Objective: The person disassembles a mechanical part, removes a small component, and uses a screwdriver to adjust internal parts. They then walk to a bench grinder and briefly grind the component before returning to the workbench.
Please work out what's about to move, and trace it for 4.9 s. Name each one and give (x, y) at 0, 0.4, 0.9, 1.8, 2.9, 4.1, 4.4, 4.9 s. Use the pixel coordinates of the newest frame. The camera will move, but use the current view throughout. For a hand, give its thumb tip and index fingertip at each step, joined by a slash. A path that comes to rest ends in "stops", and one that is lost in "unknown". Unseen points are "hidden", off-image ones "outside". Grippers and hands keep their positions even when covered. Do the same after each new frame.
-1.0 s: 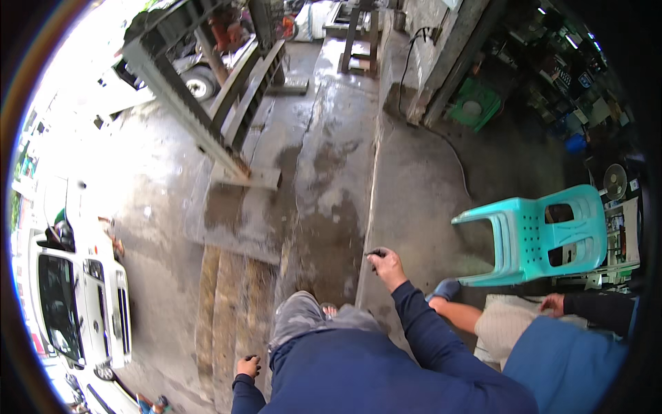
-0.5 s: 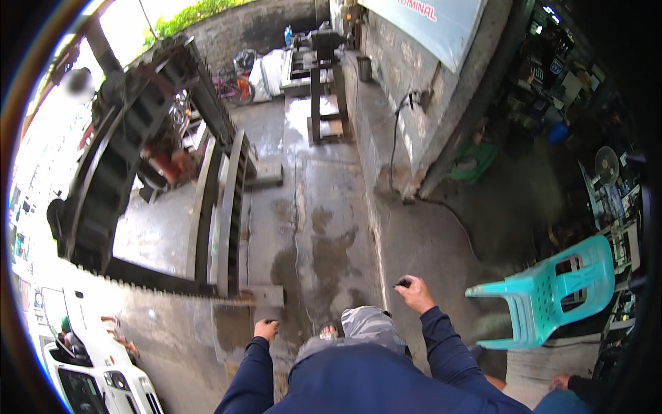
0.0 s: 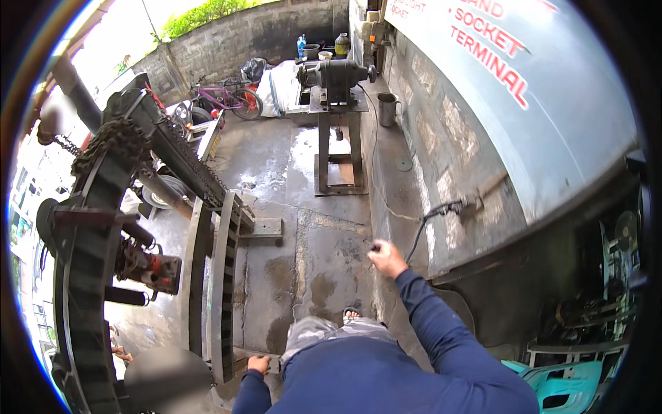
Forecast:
small dark round metal part: (249, 331) (244, 253) (248, 165) (295, 106) (304, 104) (300, 97) (298, 91) (290, 101)
small thin metal component: (374, 249) (348, 136) (333, 120) (310, 96) (310, 101) (309, 97) (307, 88) (323, 106)
left hand: (269, 356)/(268, 359) (275, 316)/(274, 317) (255, 164)/(255, 164) (298, 103)/(300, 107) (305, 99)/(308, 101) (306, 95)/(307, 97) (304, 89)/(305, 90) (294, 99)/(294, 98)
right hand: (369, 254)/(374, 252) (347, 139)/(349, 137) (338, 111)/(337, 110) (309, 96)/(309, 99) (311, 99)/(311, 101) (315, 100)/(310, 99) (311, 88)/(307, 90) (325, 103)/(324, 109)

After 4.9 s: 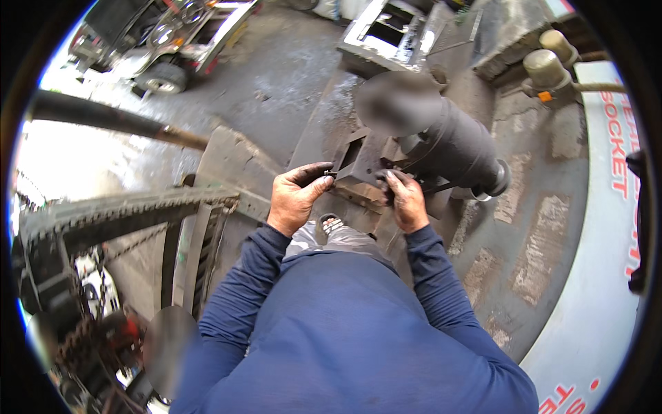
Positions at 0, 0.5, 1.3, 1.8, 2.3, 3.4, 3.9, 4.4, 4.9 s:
small dark round metal part: (320, 176) (250, 277) (297, 378) (287, 409) outside outside outside outside outside
small thin metal component: (381, 176) hidden hidden hidden hidden outside outside outside outside
left hand: (329, 180)/(330, 166) (257, 277)/(256, 270) (290, 379)/(293, 376) (311, 390)/(314, 389) outside outside outside outside outside
right hand: (388, 178)/(380, 178) (426, 161)/(426, 162) (235, 264)/(236, 256) (215, 326)/(214, 321) (206, 373)/(205, 370) outside outside outside outside

